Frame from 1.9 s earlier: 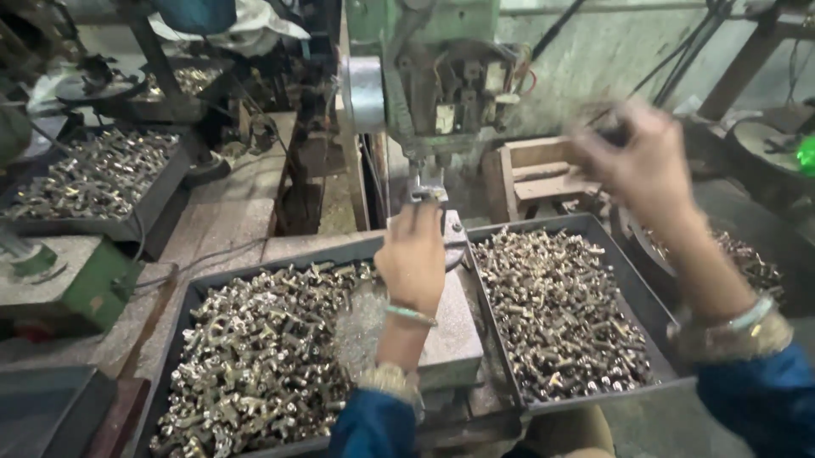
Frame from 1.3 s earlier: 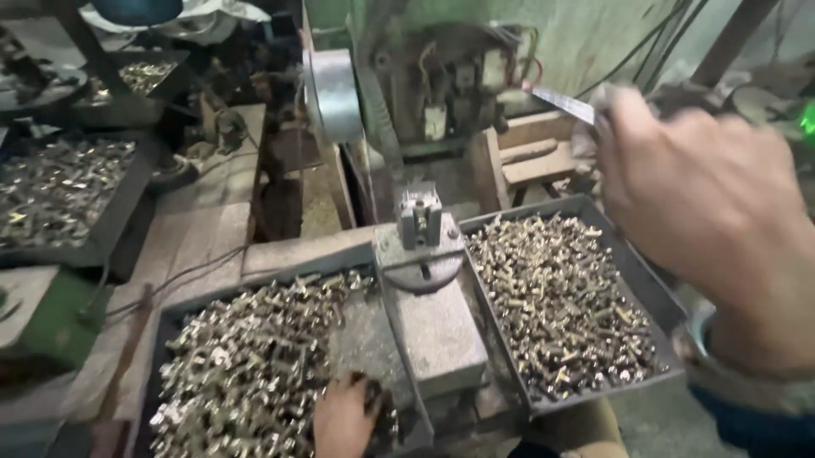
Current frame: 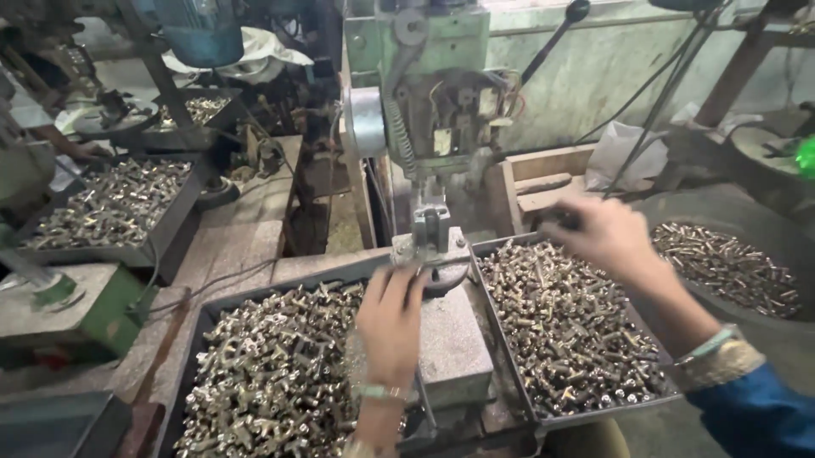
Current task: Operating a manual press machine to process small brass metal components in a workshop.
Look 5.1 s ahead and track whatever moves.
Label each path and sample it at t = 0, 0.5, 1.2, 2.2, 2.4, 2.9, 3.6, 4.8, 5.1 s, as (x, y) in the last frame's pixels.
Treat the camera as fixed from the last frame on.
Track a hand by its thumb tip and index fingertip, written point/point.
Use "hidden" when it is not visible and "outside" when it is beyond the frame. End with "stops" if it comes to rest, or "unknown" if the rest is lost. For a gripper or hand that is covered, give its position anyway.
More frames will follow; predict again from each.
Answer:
press lever with black knob: (551, 42) (568, 85) (546, 129) (543, 43) (555, 118) (515, 167) (552, 32) (516, 159) (524, 126)
small brass component: (418, 265) (430, 220) (430, 220) hidden hidden hidden hidden hidden hidden
small brass component: hidden hidden hidden (434, 219) (434, 219) (434, 219) (514, 203) hidden hidden
small brass component: hidden hidden hidden hidden hidden hidden (423, 243) (426, 218) (426, 218)
left hand: (424, 279)/(419, 264) (401, 316)/(390, 307) (387, 396)/(397, 374) (426, 264)/(417, 241) (389, 348)/(382, 330) (404, 423)/(396, 380) (411, 274)/(433, 255) (378, 399)/(379, 393) (375, 395)/(388, 368)
right hand: (541, 230)/(548, 208) (578, 68)/(608, 89) (487, 206)/(489, 200) outside/(579, 2) (572, 120)/(607, 142) (507, 189)/(518, 182) (512, 210)/(516, 193) (509, 186)/(527, 180) (484, 219)/(484, 212)

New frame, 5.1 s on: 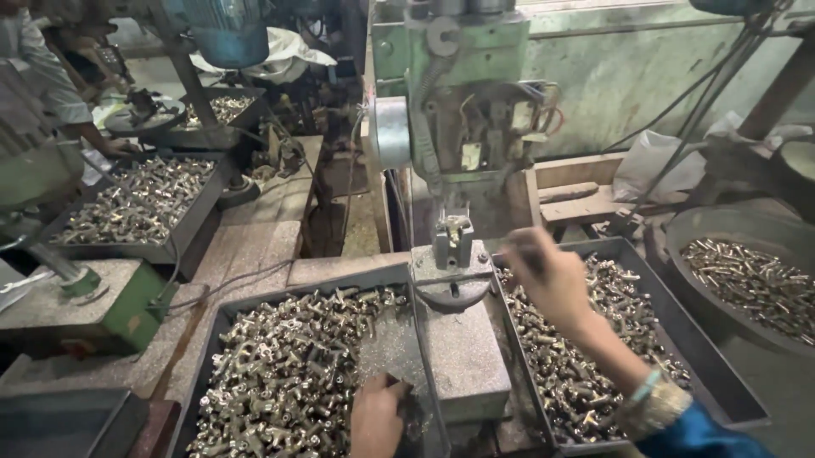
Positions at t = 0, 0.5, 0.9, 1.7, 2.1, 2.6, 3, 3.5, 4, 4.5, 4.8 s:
press lever with black knob: (563, 147) (599, 58) (599, 58) (547, 185) (598, 58) (598, 58) (601, 69) (547, 182) (599, 62) (599, 62) (584, 67)
small brass component: (453, 235) (513, 231) hidden hidden hidden hidden hidden hidden hidden hidden hidden
small brass component: hidden (398, 364) (451, 230) (464, 253) (458, 243) hidden hidden hidden hidden hidden hidden
small brass component: hidden hidden hidden hidden hidden hidden hidden hidden (394, 370) (462, 235) (464, 243)
left hand: (389, 412)/(404, 385) (401, 374)/(406, 364) (450, 257)/(457, 241) (385, 406)/(391, 390) (385, 396)/(391, 379) (465, 257)/(459, 242) (431, 319)/(416, 298) (388, 415)/(387, 406) (402, 370)/(387, 349) (467, 258)/(461, 244) (426, 306)/(414, 289)
right hand: (515, 242)/(514, 234) (513, 246)/(517, 227) (622, 73)/(634, 47) (540, 209)/(558, 198) (478, 262)/(484, 237) (569, 222)/(583, 202) (633, 15)/(642, 49) (544, 202)/(560, 198) (473, 253)/(479, 231) (579, 235)/(585, 211) outside/(614, 40)

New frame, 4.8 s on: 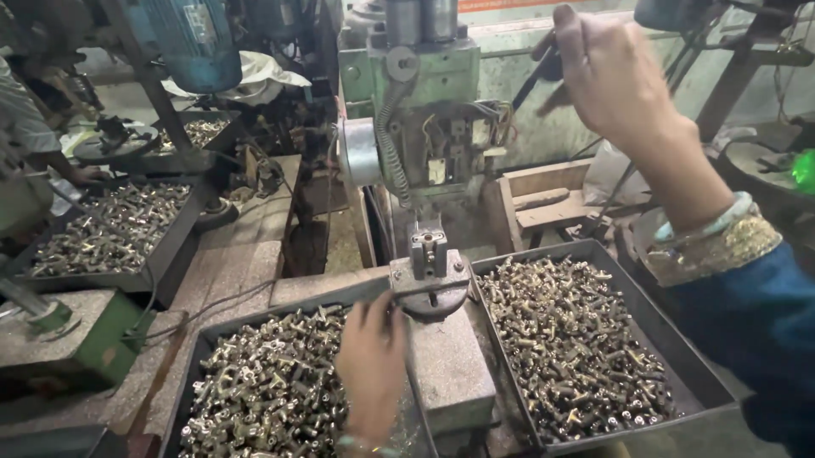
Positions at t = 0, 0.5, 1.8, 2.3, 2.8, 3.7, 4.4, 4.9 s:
press lever with black knob: (531, 84) (516, 194) (543, 87) (517, 192) (554, 79) (556, 85) (530, 194) (565, 78)
small brass component: hidden hidden hidden hidden hidden (439, 247) (439, 247) (485, 237)
left hand: (401, 321)/(389, 305) (348, 423)/(343, 416) (417, 296)/(405, 276) (372, 442)/(368, 442) (371, 424)/(365, 406) (409, 323)/(393, 303) (364, 448)/(377, 411) (408, 354)/(404, 329)
right hand: (565, 17)/(555, 60) (508, 222)/(530, 222) (575, 17)/(567, 44) (514, 222)/(530, 213) (460, 268)/(464, 249) (577, 35)/(591, 72) (508, 230)/(509, 228) (497, 258)/(498, 238)

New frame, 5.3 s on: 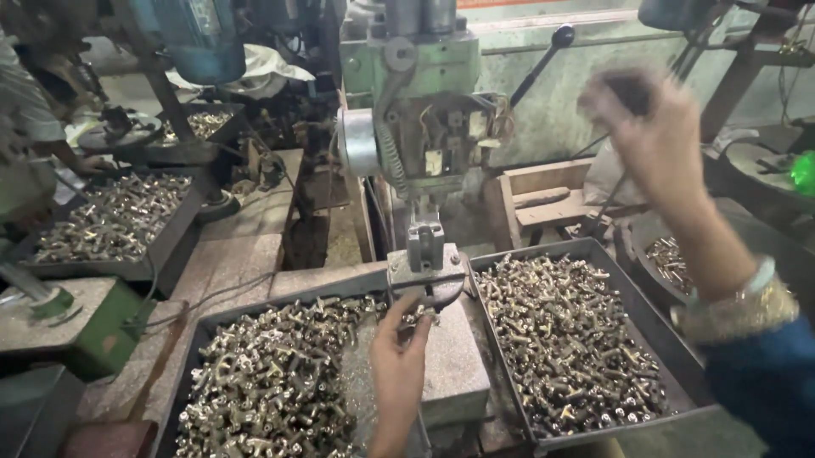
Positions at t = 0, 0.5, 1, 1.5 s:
press lever with black knob: (537, 69) (542, 86) (517, 190) (545, 72)
small brass component: (418, 316) (434, 239) (435, 248) (435, 248)
left hand: (431, 321)/(426, 298) (450, 262)/(429, 243) (352, 428)/(347, 417) (352, 413)/(354, 398)
right hand: (586, 98)/(589, 83) (541, 19)/(545, 46) (513, 210)/(525, 207) (460, 258)/(469, 240)

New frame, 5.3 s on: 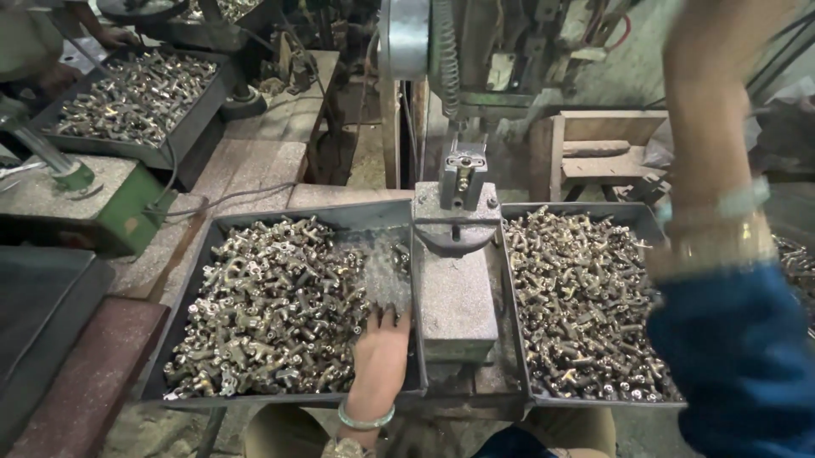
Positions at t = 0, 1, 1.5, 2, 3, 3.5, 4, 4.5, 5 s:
small brass component: (463, 177) (463, 177) (550, 161) hidden hidden hidden hidden hidden hidden
small brass component: hidden hidden hidden hidden (366, 273) (476, 166) (481, 170) (481, 170) (522, 173)
left hand: (397, 335)/(403, 308) (392, 322)/(399, 299) (474, 193)/(468, 179) (398, 247)/(389, 229) (368, 299)/(358, 267) (492, 185)/(479, 175) (381, 293)/(379, 285) (389, 320)/(393, 307) (434, 261)/(436, 234)

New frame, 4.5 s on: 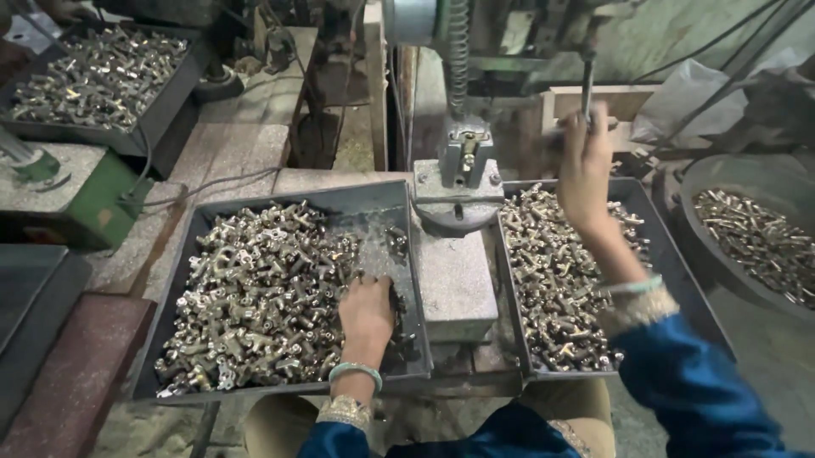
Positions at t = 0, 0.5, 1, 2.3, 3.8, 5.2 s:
small brass component: (469, 153) (511, 153) hidden hidden hidden hidden
small brass component: hidden (430, 213) (455, 155) (526, 151) hidden hidden
small brass component: hidden hidden hidden (410, 220) (472, 160) hidden
left hand: (379, 303)/(383, 290) (424, 242)/(426, 215) (406, 208)/(404, 181) (421, 218)/(411, 216) (396, 315)/(376, 304) (400, 237)/(396, 222)
right hand: (564, 123)/(572, 123) (525, 163)/(531, 151) outside (524, 169)/(536, 150) (570, 125)/(592, 115) unknown

